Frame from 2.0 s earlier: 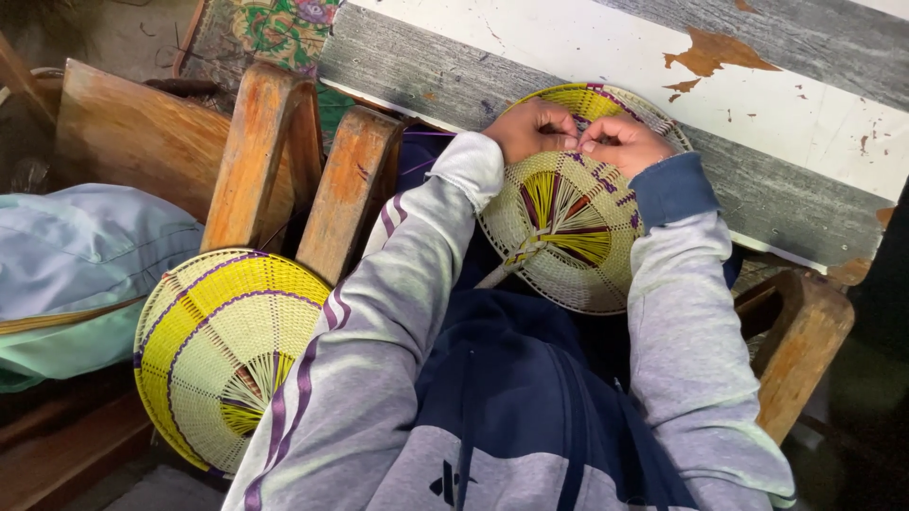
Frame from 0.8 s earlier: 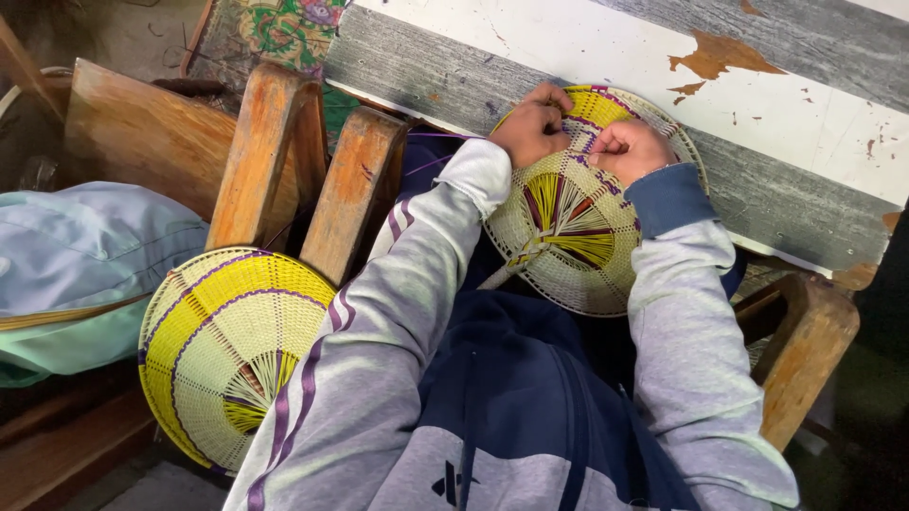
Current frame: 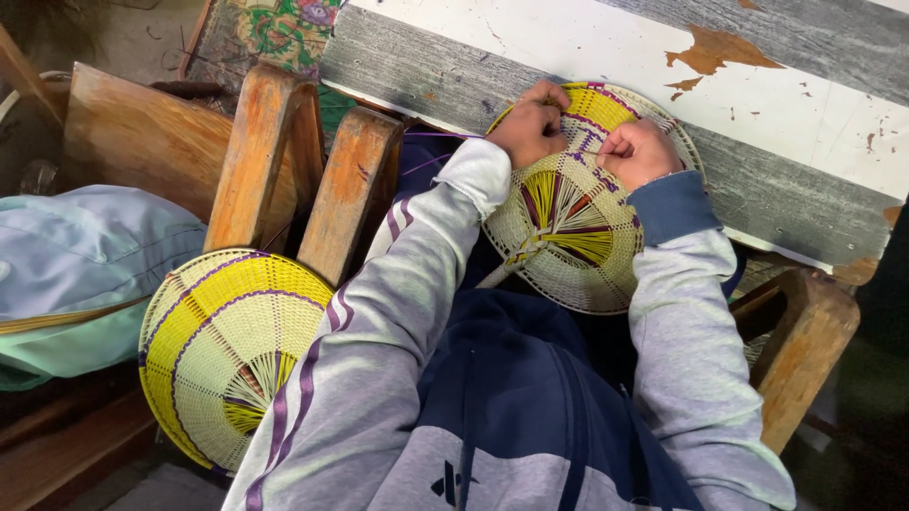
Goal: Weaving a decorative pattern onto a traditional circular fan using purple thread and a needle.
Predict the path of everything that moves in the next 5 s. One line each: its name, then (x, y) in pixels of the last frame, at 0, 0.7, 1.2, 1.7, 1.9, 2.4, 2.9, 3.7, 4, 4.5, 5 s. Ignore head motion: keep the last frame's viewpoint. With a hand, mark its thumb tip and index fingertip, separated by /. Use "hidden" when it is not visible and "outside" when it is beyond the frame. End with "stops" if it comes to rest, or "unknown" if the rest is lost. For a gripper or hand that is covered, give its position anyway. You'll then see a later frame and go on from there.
round woven fan with purple lettering: (591, 197) (592, 197) (597, 195) (595, 192) (599, 194) (594, 190) (604, 190) stops
purple thread: (443, 135) (445, 137) (454, 133) (450, 139) (591, 154) (584, 142) (643, 156) (619, 143) (599, 141) (632, 143) (625, 143)
left hand: (568, 141)/(551, 142) (555, 114)/(564, 110) (573, 178)/(567, 108) (567, 181)/(557, 107) (569, 181)/(559, 109) stops
right hand: (597, 158)/(605, 157) (573, 147)/(589, 155) (600, 148)/(625, 148) (566, 144)/(579, 145) (603, 153)/(608, 151) (596, 145)/(613, 157) (715, 166)/(728, 171) (659, 137)/(672, 152) (594, 145)/(620, 142) (661, 143)/(671, 148) (637, 149)/(648, 146)

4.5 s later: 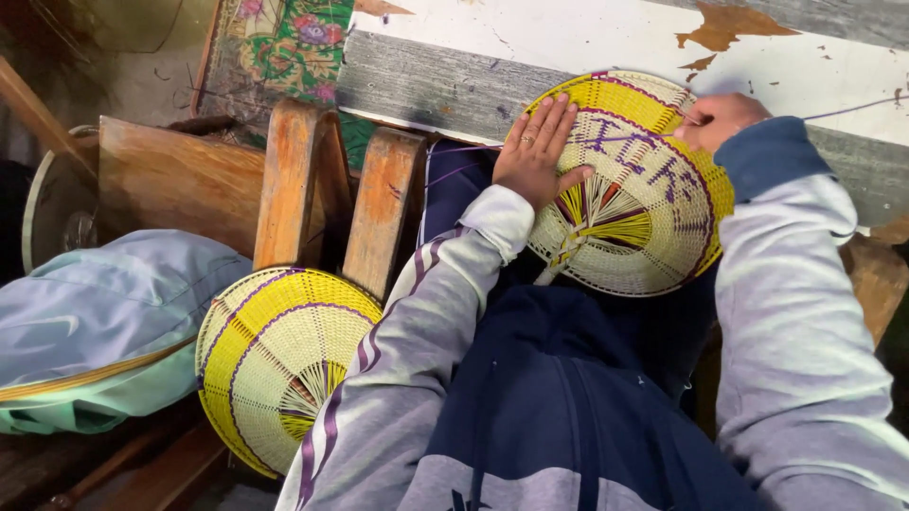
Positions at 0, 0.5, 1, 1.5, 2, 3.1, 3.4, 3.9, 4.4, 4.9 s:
purple thread: (646, 135) (638, 134) (708, 125) (710, 116) (742, 139) (690, 124) (739, 118) (754, 117) (724, 118) (681, 113)
right hand: (676, 132)/(687, 135) (652, 139)/(662, 134) (586, 139)/(593, 138) (591, 138)/(597, 132) (584, 140)/(602, 146) (579, 142)/(599, 138) (616, 136)/(628, 132) (606, 138)/(628, 144) (578, 140)/(596, 139) (583, 140)/(598, 139)

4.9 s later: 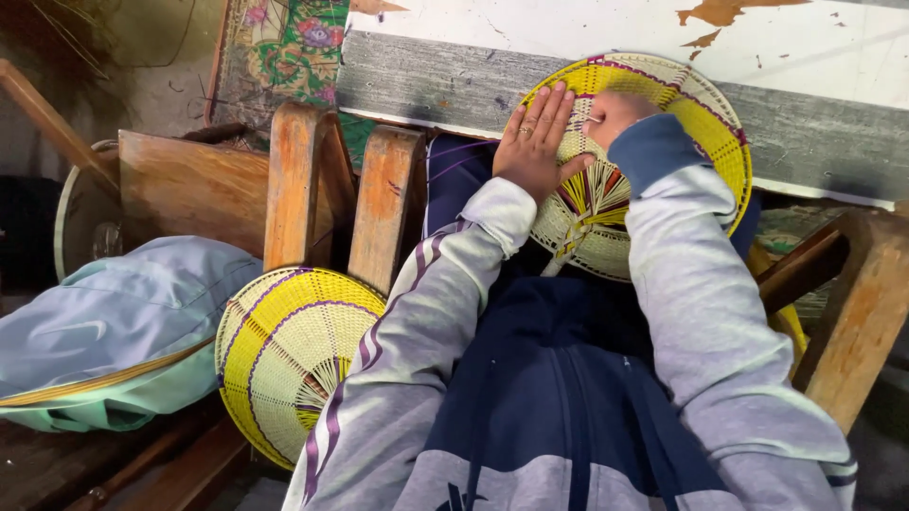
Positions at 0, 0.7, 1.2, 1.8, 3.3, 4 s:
purple thread: (682, 92) (737, 89) (742, 99) (710, 80) (731, 70) (736, 72)
left hand: (593, 161)/(570, 95) (594, 160)/(568, 96) (591, 160)/(570, 93) (579, 157)/(567, 90) (581, 151)/(558, 79) (570, 131)/(566, 59)
right hand: (581, 127)/(597, 125) (620, 121)/(632, 120) (595, 122)/(621, 124) (586, 128)/(601, 128) stops

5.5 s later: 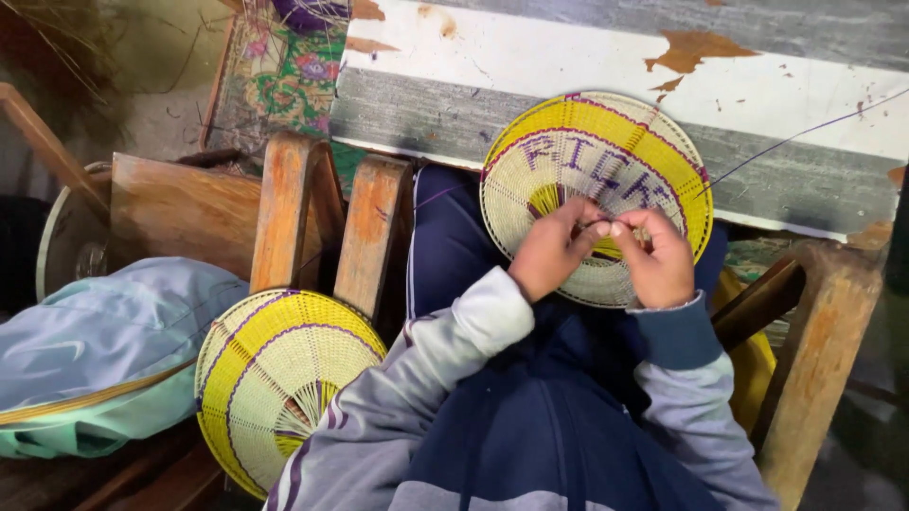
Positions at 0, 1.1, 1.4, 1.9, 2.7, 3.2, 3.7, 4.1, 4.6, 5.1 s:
purple thread: (717, 180) (562, 291) (483, 232) (445, 252) (373, 288) (388, 295) (373, 281) (357, 297) (349, 290) (356, 271)
thin wooden weaving needle: hidden hidden hidden hidden hidden hidden hidden (689, 158) (682, 139) (683, 154)
left hand: (611, 227)/(604, 217) (542, 298)/(545, 295) (321, 219)/(298, 164) (425, 249)/(418, 249) (510, 288)/(510, 286) (540, 307)/(531, 283) (518, 214)/(517, 217) (506, 171)/(500, 179) (521, 156)/(519, 165) (554, 161)/(555, 151)
right hand: (613, 225)/(618, 219) (592, 298)/(595, 291) (629, 287)/(634, 287) (638, 286)/(645, 283) (611, 290)/(615, 286) (597, 289)/(604, 287) (619, 182)/(626, 183) (570, 160)/(575, 159) (570, 162)/(569, 161) (567, 167)/(576, 159)

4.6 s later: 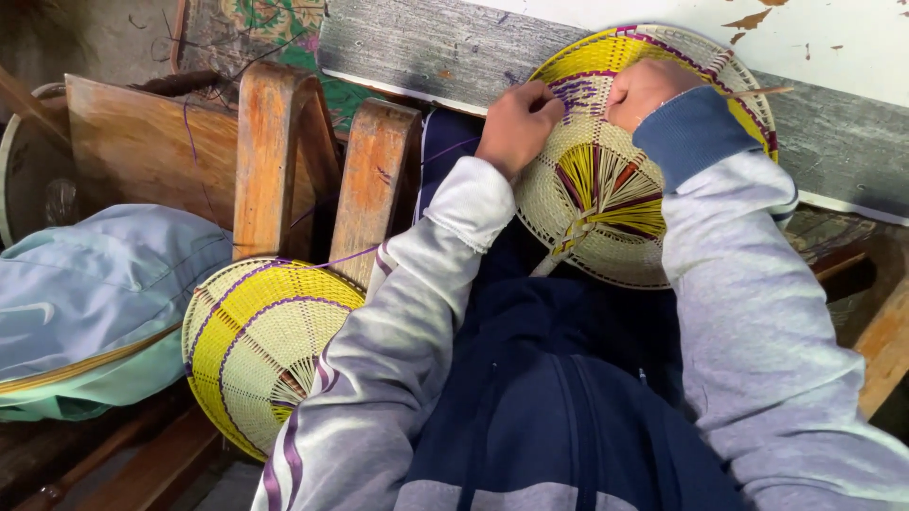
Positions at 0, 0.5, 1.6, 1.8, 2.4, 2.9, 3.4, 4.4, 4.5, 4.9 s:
purple thread: (348, 257) (356, 236) (356, 245) (356, 245) (354, 243) (354, 241) (354, 241) (358, 241) (358, 240) (363, 235)
thin wooden weaving needle: (756, 92) (751, 111) (745, 117) (740, 119) hidden hidden hidden hidden hidden hidden
left hand: (557, 106)/(553, 116) (596, 114)/(597, 101) (578, 110)/(563, 121) (578, 112)/(561, 122) (577, 109)/(557, 117) (577, 111)/(550, 108) (576, 113)/(552, 117) (577, 119)/(553, 119) (577, 122)/(553, 120) (579, 121)/(548, 101)
right hand: (611, 114)/(609, 112) (606, 119)/(617, 109) (594, 123)/(613, 113) (594, 122)/(612, 115) (595, 123)/(616, 109) (597, 122)/(618, 111) (606, 120)/(626, 111) (602, 118)/(623, 112) stops

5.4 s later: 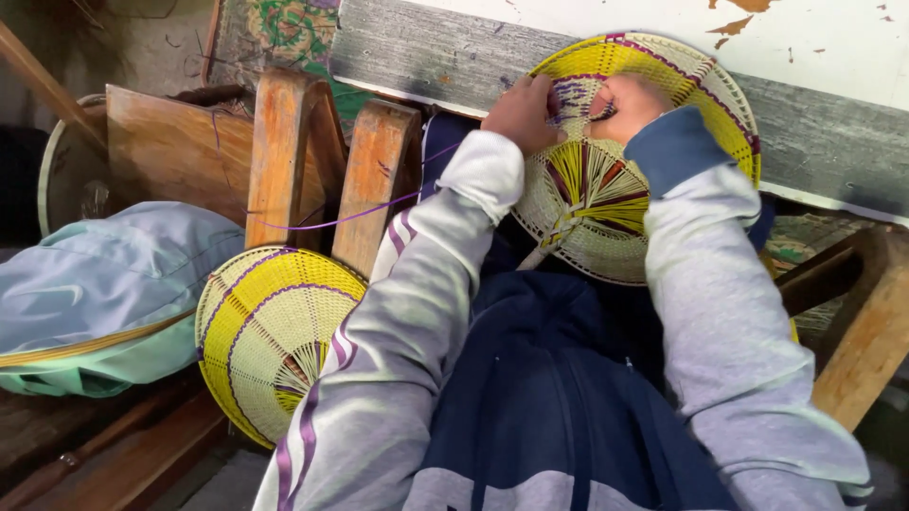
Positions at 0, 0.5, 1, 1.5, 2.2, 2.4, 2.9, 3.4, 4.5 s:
purple thread: (369, 212) (374, 162) (375, 156) (375, 156) (381, 153) (379, 152) (382, 149) stops
left hand: (565, 141)/(553, 110) (552, 133)/(603, 94) (572, 97)/(579, 112) (571, 98)/(576, 114) (590, 101)/(591, 114) (590, 97)/(593, 102) (592, 107)/(582, 111) (591, 105)/(582, 107) (583, 104)/(568, 112)
right hand: (583, 131)/(595, 114) (618, 109)/(626, 109) (612, 114)/(635, 130) (596, 117)/(623, 130) (592, 112)/(623, 115) (593, 112)/(619, 115) (594, 121)/(597, 103) (597, 106)/(603, 106) (611, 114)/(616, 109)

